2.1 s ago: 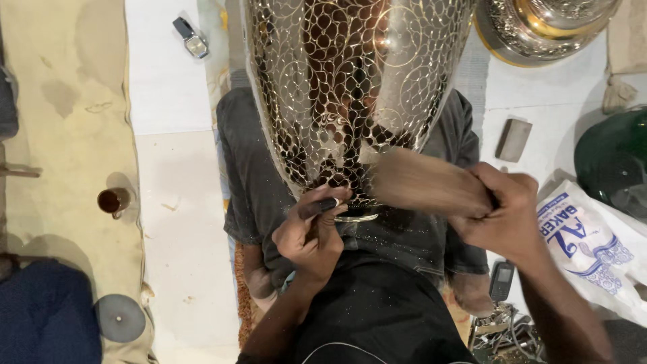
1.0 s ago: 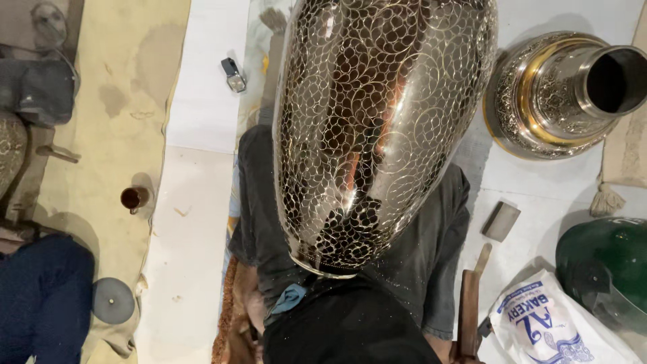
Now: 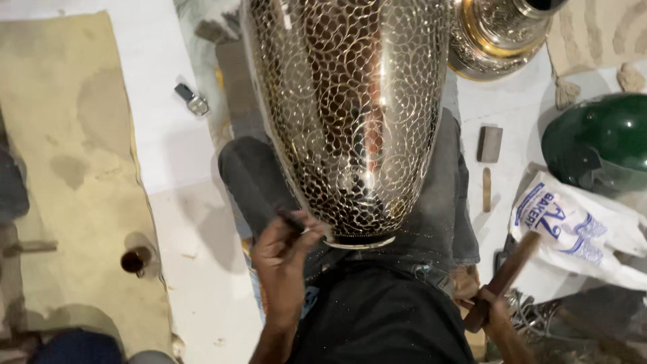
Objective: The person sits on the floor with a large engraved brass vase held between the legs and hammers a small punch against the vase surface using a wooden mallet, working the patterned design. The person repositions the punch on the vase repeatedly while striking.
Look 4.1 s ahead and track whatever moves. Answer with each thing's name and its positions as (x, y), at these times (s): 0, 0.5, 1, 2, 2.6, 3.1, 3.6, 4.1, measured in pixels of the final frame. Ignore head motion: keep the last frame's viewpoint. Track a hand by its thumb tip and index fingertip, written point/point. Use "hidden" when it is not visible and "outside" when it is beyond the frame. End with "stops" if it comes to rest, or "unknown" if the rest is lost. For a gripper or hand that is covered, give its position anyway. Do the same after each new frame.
wooden mallet stick: (502, 281) (470, 193) (402, 207) (416, 220) (346, 275) (362, 248) (372, 239) (367, 247)
small metal punch: (294, 221) (349, 229) (335, 244) hidden hidden hidden hidden hidden
left hand: (313, 232)/(306, 215) (350, 227)/(353, 215) (344, 238)/(339, 232) (350, 249)/(341, 247) (354, 253)/(346, 252) (357, 251)/(350, 251) (355, 253)/(339, 246) (351, 247)/(349, 238)
right hand: (474, 279)/(474, 274) (441, 222)/(451, 210) (462, 214)/(445, 191) (421, 216)/(440, 200) (439, 242)/(430, 208) (453, 231)/(444, 200) (455, 237)/(446, 204) (457, 232)/(447, 213)

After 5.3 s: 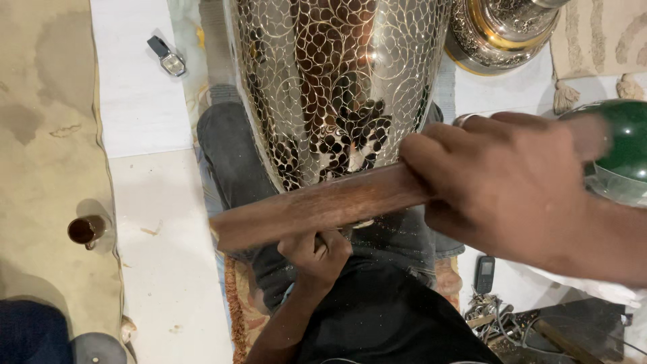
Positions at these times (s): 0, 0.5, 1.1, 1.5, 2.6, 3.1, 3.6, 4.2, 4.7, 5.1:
wooden mallet stick: (389, 189) (377, 186) (400, 187) (418, 195) (358, 191) (312, 227) (316, 220) (320, 203) (300, 218) (328, 203)
left hand: (322, 219)/(328, 219) (317, 214)/(322, 201) (322, 214)/(329, 211) (333, 230)/(334, 219) (317, 204)/(312, 199) (325, 208)/(316, 198) (320, 211)/(311, 199) (321, 220)/(312, 207) (320, 223)/(311, 209) (314, 227)/(304, 213)
right hand: (436, 175)/(442, 171) (451, 196)/(439, 170) (472, 189)/(466, 165) (483, 204)/(481, 177) (457, 192)/(440, 159) (410, 221)/(397, 188) (393, 208)/(407, 187) (382, 191)/(414, 171) (381, 206)/(393, 182) (398, 188)/(411, 178)

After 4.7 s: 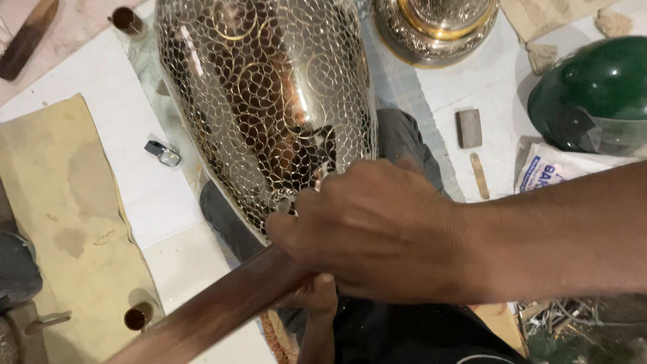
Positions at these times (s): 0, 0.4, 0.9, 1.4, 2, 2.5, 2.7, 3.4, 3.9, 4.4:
wooden mallet stick: (258, 283) (279, 263) (276, 263) (274, 260) (268, 274) (271, 276) (281, 272) (325, 232) (378, 117) (294, 144)
left hand: (324, 256)/(313, 244) (321, 260)/(311, 249) (321, 262)/(309, 246) (314, 263)/(301, 242) (316, 262)/(305, 244) (319, 261)/(308, 244) (324, 262)/(312, 245) (297, 246)/(278, 235) (302, 213)/(293, 202) (302, 209)/(298, 192)
right hand: (331, 248)/(335, 224) (339, 228)/(347, 217) (329, 232)/(351, 219) (334, 226)/(353, 215) (335, 240)/(326, 221) (352, 253)/(350, 221) (347, 240)/(356, 216) (397, 220)/(383, 194) (396, 200)/(397, 167) (399, 189)/(387, 157)

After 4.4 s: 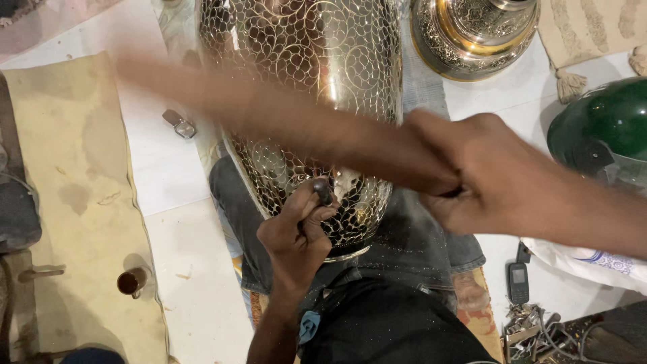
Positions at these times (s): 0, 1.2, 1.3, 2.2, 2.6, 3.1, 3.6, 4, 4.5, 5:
wooden mallet stick: (323, 131) (293, 157) (327, 172) (365, 133) (363, 173) (441, 79) (372, 164) (404, 75) (387, 110) (391, 119)
small metal punch: (321, 191) (326, 199) (326, 201) (340, 193) (340, 204) (353, 186) (345, 186) (337, 186) (335, 170) (338, 169)
left hand: (318, 198)/(318, 180) (308, 204)/(314, 182) (306, 209)/(315, 179) (324, 208)/(330, 182) (325, 208)/(330, 186) (318, 211)/(340, 174) (327, 219)/(339, 174) (340, 197)/(339, 170) (324, 190)/(324, 153) (330, 193)/(331, 154)
right hand: (422, 192)/(415, 159) (409, 201)/(392, 166) (414, 197)/(399, 162) (403, 188)/(402, 164) (450, 196)/(440, 164) (422, 174)/(427, 164) (442, 190)/(437, 166) (397, 170)/(399, 153) (395, 188)/(408, 175) (403, 176)/(415, 166)

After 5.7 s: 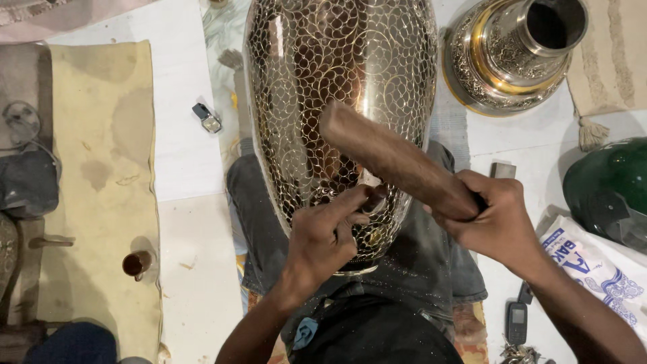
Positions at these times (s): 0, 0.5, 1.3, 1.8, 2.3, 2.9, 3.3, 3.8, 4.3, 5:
wooden mallet stick: (406, 166) (453, 97) (445, 92) (413, 128) (387, 176) (402, 154) (402, 176) (402, 172) (407, 154) (510, 94)
left hand: (345, 219)/(363, 185) (344, 217)/(364, 184) (344, 219)/(366, 186) (347, 232)/(367, 186) (339, 218)/(360, 191) (341, 218)/(363, 186) (339, 221)/(365, 181) (341, 229)/(364, 183) (344, 234)/(365, 190) (340, 216)/(361, 184)
right hand: (439, 213)/(447, 199) (472, 199)/(482, 177) (474, 197)/(486, 184) (449, 198)/(449, 179) (460, 204)/(460, 187) (468, 209)/(471, 192) (467, 207)/(463, 184) (459, 208)/(458, 187) (472, 208)/(469, 187) (447, 198)/(459, 186)

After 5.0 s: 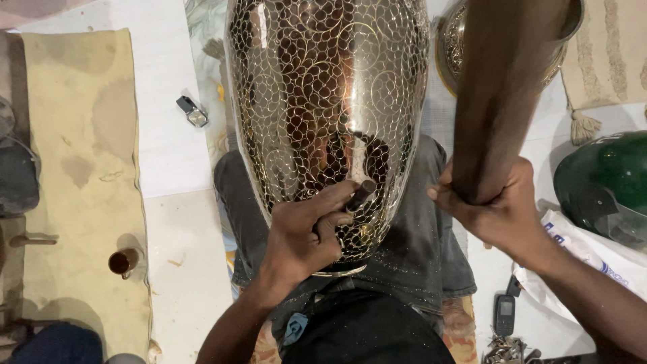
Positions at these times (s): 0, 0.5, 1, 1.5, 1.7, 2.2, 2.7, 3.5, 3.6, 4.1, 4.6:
wooden mallet stick: (500, 91) (443, 106) (405, 125) (452, 138) (448, 152) (360, 136) (351, 165) (373, 144) (371, 171) (372, 167) (368, 162)
small metal punch: (362, 193) (362, 193) (356, 192) (330, 186) (343, 200) (337, 195) (336, 197) (343, 194) (341, 199) (343, 199) (348, 198)
left hand: (327, 215)/(348, 183) (326, 212)/(349, 184) (324, 212)/(347, 182) (324, 205)/(327, 172) (319, 210)/(340, 185) (315, 202)/(330, 175) (312, 198)/(331, 191) (312, 208)/(334, 187) (309, 208)/(337, 184) (312, 210)/(336, 193) (311, 215)/(341, 191)
right hand: (435, 198)/(448, 186) (446, 198)/(452, 178) (455, 194)/(458, 173) (414, 200)/(423, 194) (420, 236)/(431, 215) (426, 198)/(437, 190) (438, 214)/(425, 184) (448, 214)/(448, 187) (447, 216)/(445, 186) (428, 207)/(431, 183) (431, 212)/(435, 183)

